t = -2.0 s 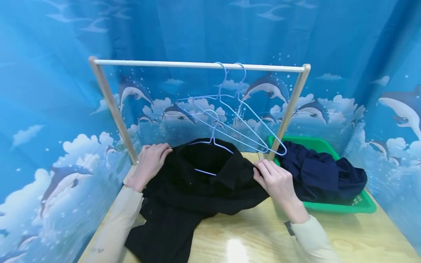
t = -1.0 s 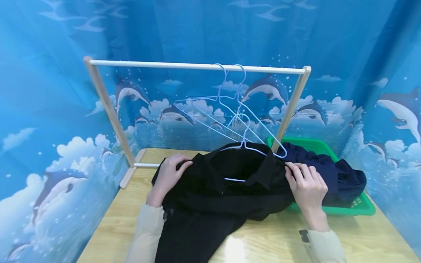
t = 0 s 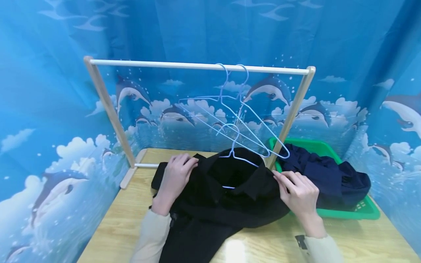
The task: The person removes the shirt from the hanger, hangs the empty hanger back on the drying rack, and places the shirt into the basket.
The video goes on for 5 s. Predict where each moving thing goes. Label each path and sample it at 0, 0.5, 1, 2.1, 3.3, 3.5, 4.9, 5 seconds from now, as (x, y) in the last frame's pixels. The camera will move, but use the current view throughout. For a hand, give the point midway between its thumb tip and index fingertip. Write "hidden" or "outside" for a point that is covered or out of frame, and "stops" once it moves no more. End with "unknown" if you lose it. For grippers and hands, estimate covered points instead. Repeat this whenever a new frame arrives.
black shirt: (214, 205) (213, 207) (211, 205) (211, 206) (204, 208) stops
light blue wire hanger: (231, 167) (219, 172) (202, 163) (210, 168) (216, 177) (217, 177) (228, 129) (223, 118)
left hand: (198, 163) (200, 163) (181, 157) (189, 159) (198, 163) (197, 164) (180, 158) (181, 158)
right hand: (275, 173) (266, 178) (281, 170) (283, 167) (264, 187) (268, 187) (272, 155) (268, 147)

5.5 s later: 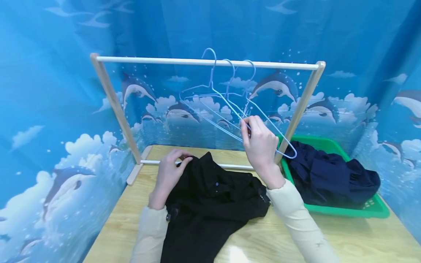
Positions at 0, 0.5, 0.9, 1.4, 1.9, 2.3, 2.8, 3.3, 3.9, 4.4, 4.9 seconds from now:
black shirt: (206, 206) (207, 207) (209, 206) (210, 205) (209, 206) (208, 207) (215, 198) (219, 194) (220, 194) (219, 194) (228, 193)
light blue wire hanger: (212, 104) (207, 112) stops
left hand: (191, 157) (193, 157) (211, 168) (220, 219) (201, 224) (197, 240) (193, 198) (220, 171) (215, 179) (184, 194) (192, 168)
right hand: (242, 123) (241, 134) (253, 159) (228, 193) (228, 197) (230, 198) (236, 198) (241, 197) (228, 204) (230, 206) (233, 209)

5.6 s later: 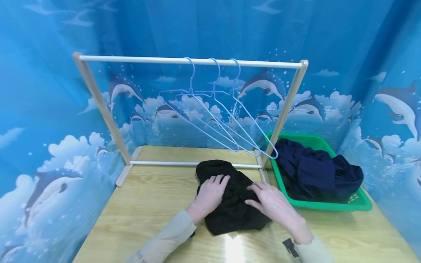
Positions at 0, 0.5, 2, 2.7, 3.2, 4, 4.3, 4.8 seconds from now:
black shirt: (232, 199) (231, 199) (233, 203) (275, 183) (323, 170) (315, 169) (313, 167) (308, 171)
left hand: (225, 184) (229, 195) (233, 198) (268, 185) (319, 171) (309, 160) (306, 168) (306, 170)
right hand: (244, 198) (231, 195) (245, 202) (294, 182) (341, 173) (335, 164) (314, 159) (308, 172)

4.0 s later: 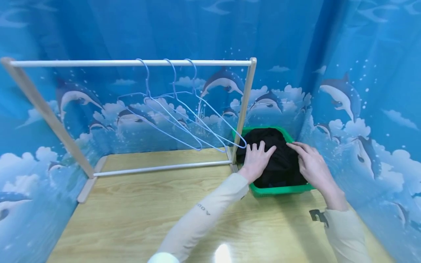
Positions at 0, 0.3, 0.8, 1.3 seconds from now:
left hand: (270, 151) (268, 158) (268, 160) (265, 162)
right hand: (290, 151) (274, 149) (271, 162) (268, 162)

